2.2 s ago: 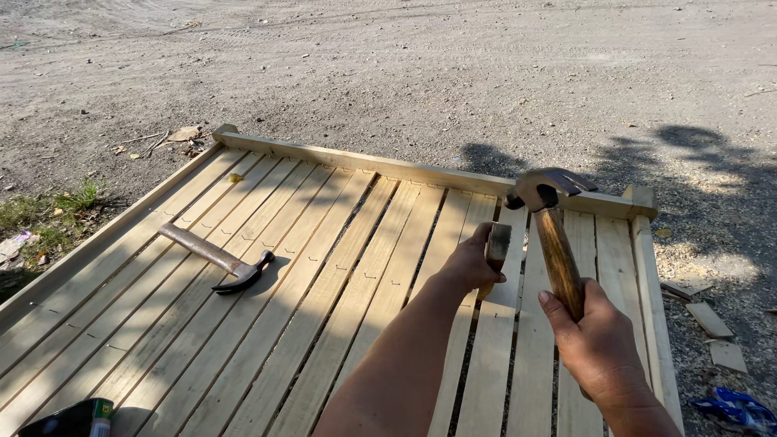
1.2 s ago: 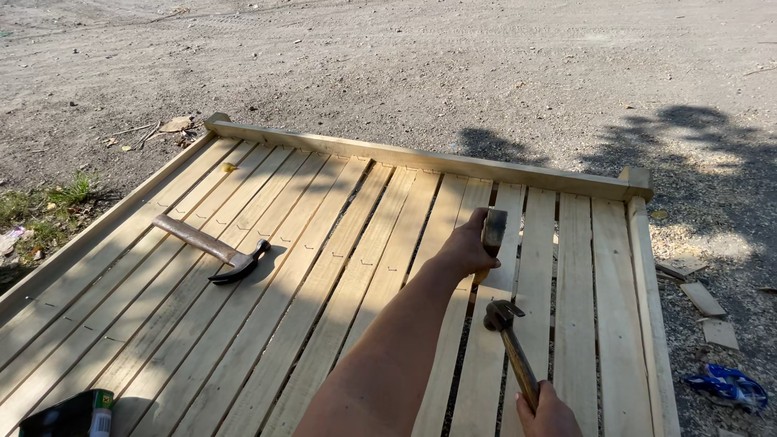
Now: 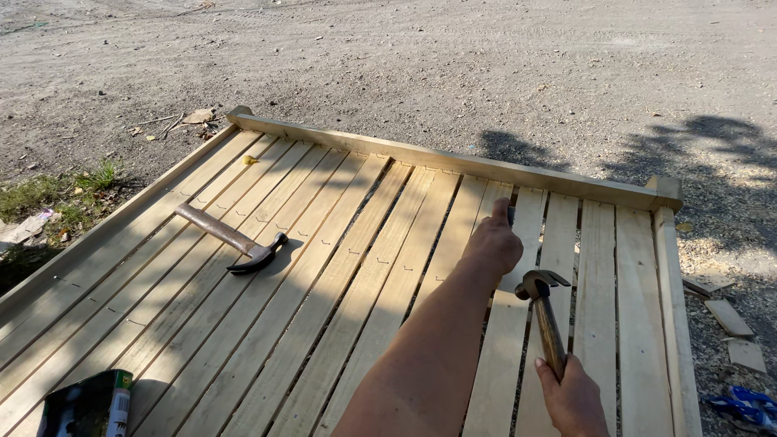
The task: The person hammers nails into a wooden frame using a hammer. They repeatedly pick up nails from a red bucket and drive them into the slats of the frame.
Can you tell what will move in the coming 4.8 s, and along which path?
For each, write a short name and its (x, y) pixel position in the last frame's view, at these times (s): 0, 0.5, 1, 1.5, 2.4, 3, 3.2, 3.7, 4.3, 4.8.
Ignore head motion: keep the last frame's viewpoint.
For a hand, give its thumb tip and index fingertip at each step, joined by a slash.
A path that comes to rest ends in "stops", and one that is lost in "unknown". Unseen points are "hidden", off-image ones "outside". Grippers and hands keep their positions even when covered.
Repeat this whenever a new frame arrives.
claw hammer with dark wooden handle: (548, 329) (540, 332) (535, 336) (535, 339) (536, 340) (533, 333) stops
small wooden block: (506, 225) (509, 224) (518, 232) (527, 226) (472, 206) (485, 179) (493, 196) (498, 212) (503, 233) (500, 231)
left hand: (505, 238)/(505, 203) (506, 239)/(505, 206) (519, 247)/(514, 210) (529, 246)/(523, 218) (473, 220)/(472, 199) (489, 198)/(482, 171) (498, 214)/(487, 185) (501, 233)/(494, 202) (506, 232)/(509, 203) (502, 225)/(501, 198)
right hand: (539, 360)/(554, 374) (534, 365)/(549, 383) (531, 367)/(550, 379) (529, 373)/(547, 384) (530, 373)/(546, 387) (520, 364)/(531, 379) (523, 366)/(534, 382) stops

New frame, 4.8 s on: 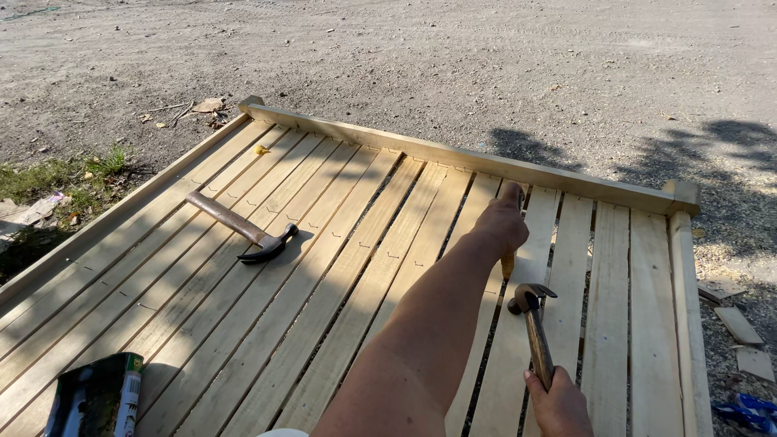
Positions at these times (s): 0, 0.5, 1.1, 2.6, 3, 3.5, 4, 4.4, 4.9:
claw hammer with dark wooden handle: (538, 340) (522, 339) (521, 315) (513, 330) (515, 329) (515, 328) (514, 330) (528, 254) (520, 231)
small wooden block: (512, 231) (514, 231) (522, 208) (482, 174) (480, 179) (484, 179) (481, 205) stops
left hand: (515, 225)/(515, 197) (519, 225)/(519, 197) (521, 224)/(523, 197) (482, 190)/(479, 167) (483, 195)/(476, 170) (486, 196)/(477, 171) (483, 217)/(469, 185) (485, 217)/(478, 197) (485, 218)/(478, 205)
right hand: (528, 373)/(541, 388) (519, 371)/(531, 387) (510, 345)/(525, 351) (512, 360)/(527, 367) (512, 361)/(530, 368) (512, 361)/(528, 370) (509, 358)/(527, 364) (510, 289)/(524, 305) (504, 269)/(525, 277)

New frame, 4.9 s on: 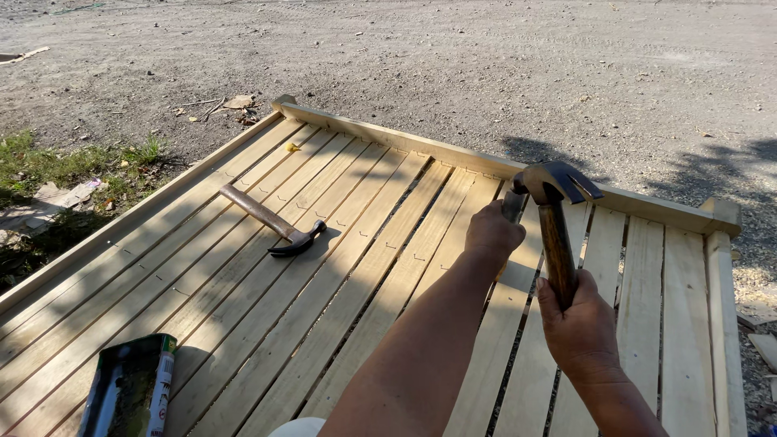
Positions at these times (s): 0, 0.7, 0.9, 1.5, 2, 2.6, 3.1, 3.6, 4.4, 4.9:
claw hammer with dark wooden handle: (556, 243) (566, 287) (556, 322) (533, 335) (557, 322) (537, 327) (526, 328) (499, 306) (495, 312) (498, 302)
small wooden block: (510, 216) (509, 224) (508, 223) (501, 225) (502, 226) (497, 227) (498, 227) (501, 218) (506, 222) (509, 221)
left hand: (516, 227)/(509, 214) (514, 230)/(504, 217) (515, 228)/(504, 216) (511, 226)/(496, 215) (511, 225)/(496, 214) (508, 227)/(493, 215) (510, 230)/(493, 217) (509, 229)/(496, 214) (507, 229)/(498, 223) (513, 233)/(502, 223)
right hand: (538, 280)/(558, 289) (544, 323)/(557, 339) (540, 355)/(558, 363) (527, 370)/(542, 379) (532, 347)/(536, 363) (522, 340)/(524, 356) (510, 343)/(513, 359) (492, 338)/(507, 346) (489, 336)/(505, 346) (491, 325)/(510, 333)

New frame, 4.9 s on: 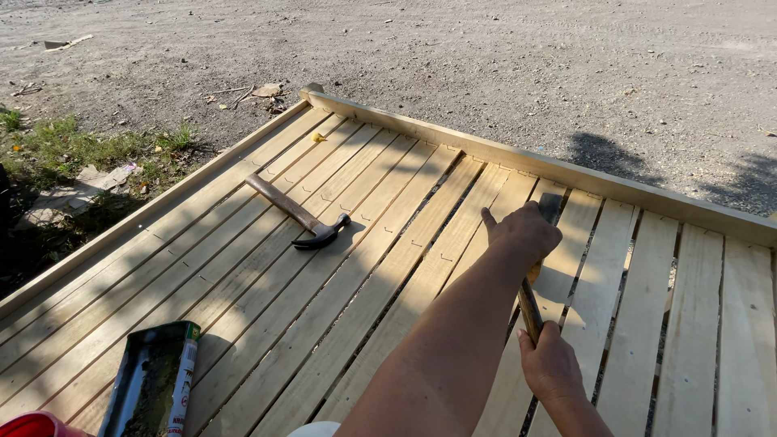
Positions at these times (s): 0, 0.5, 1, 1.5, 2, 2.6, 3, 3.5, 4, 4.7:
claw hammer with dark wooden handle: (528, 306) (525, 317) (529, 325) (531, 326) (538, 302) (564, 226) (560, 228) (567, 315) (495, 300) (499, 291)
small wooden block: (545, 221) (543, 221) (493, 195) (492, 201) (514, 206) (516, 209) (516, 209) (503, 215) (507, 208) (510, 208)
left hand: (549, 234)/(537, 222) (549, 230)/(539, 218) (503, 183)/(487, 178) (497, 186)/(486, 182) (516, 216)/(508, 203) (517, 221)/(511, 205) (520, 225)/(510, 210) (513, 220)/(502, 205) (513, 220)/(498, 202) (508, 219)/(495, 202)
right hand: (520, 329)/(539, 339) (521, 344)/(540, 351) (525, 357)/(543, 366) (526, 359)/(545, 365) (526, 327)/(543, 346) (545, 264)/(565, 274) (540, 262)/(559, 273) (545, 342)/(557, 361) (489, 328)/(506, 334) (491, 312)/(510, 319)

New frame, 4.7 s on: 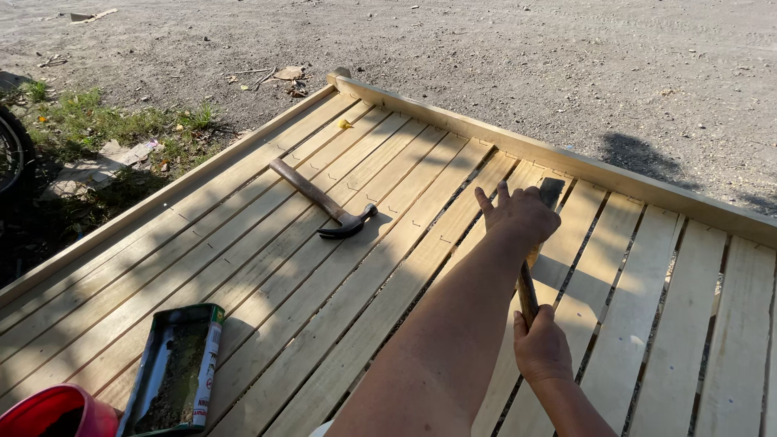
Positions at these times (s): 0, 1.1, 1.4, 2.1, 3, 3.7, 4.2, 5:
claw hammer with dark wooden handle: (527, 293) (523, 300) (524, 323) (523, 323) (557, 222) (561, 217) (558, 214) (497, 292)
small wooden block: (546, 209) (547, 208) (554, 211) (499, 194) (515, 193) (520, 199) (519, 201) (509, 195)
left hand: (544, 219)/(530, 201) (548, 218)/(535, 204) (556, 218)/(549, 211) (503, 194)/(494, 183) (519, 209)/(510, 195) (522, 212)/(512, 196) (521, 216)/(512, 197) (514, 208)/(504, 193)
right hand: (517, 314)/(535, 322) (518, 319)/(534, 325) (520, 351)/(539, 359) (520, 355)/(537, 366) (547, 259)/(565, 269) (544, 247)/(565, 255) (539, 246)/(559, 257) (490, 323)/(506, 336)

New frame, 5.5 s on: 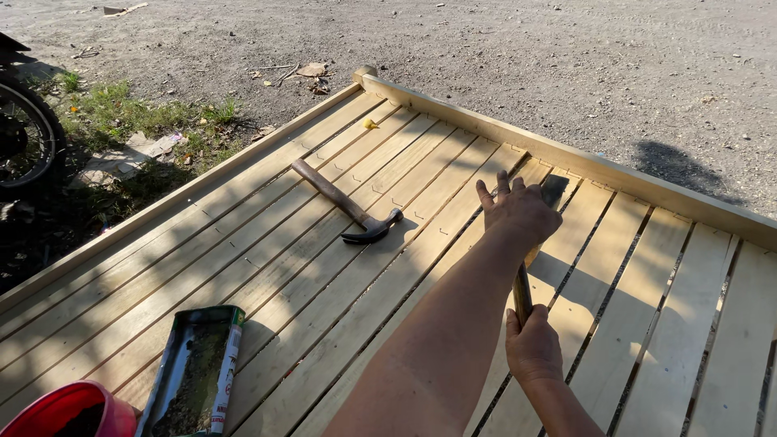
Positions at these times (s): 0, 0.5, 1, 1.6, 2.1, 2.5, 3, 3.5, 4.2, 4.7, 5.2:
claw hammer with dark wooden handle: (522, 290) (523, 295) (524, 297) (528, 289) (533, 326) (537, 327) (537, 322) (554, 237) (500, 294) (497, 276) (491, 285)
small wooden block: (548, 204) (554, 206) (555, 205) (555, 204) (540, 199) (508, 182) (503, 207) (511, 199) (519, 200) (528, 195) (531, 196)
left hand: (551, 215)/(534, 195) (554, 217)/(542, 199) (554, 222)/(541, 202) (552, 219)/(542, 199) (557, 206)/(537, 198) (519, 184)/(509, 177) (512, 216)/(500, 199) (515, 220)/(506, 203) (512, 209)/(506, 199) (519, 204)/(511, 190) (520, 206)/(515, 192)
right hand: (512, 304)/(529, 313) (509, 310)/(529, 318) (514, 306)/(534, 316) (518, 305)/(538, 315) (531, 361)/(549, 369) (532, 356)/(548, 368) (529, 351)/(546, 368) (538, 267)/(556, 279) (497, 324)/(515, 332) (483, 292)/(498, 301) (478, 291)/(490, 301)

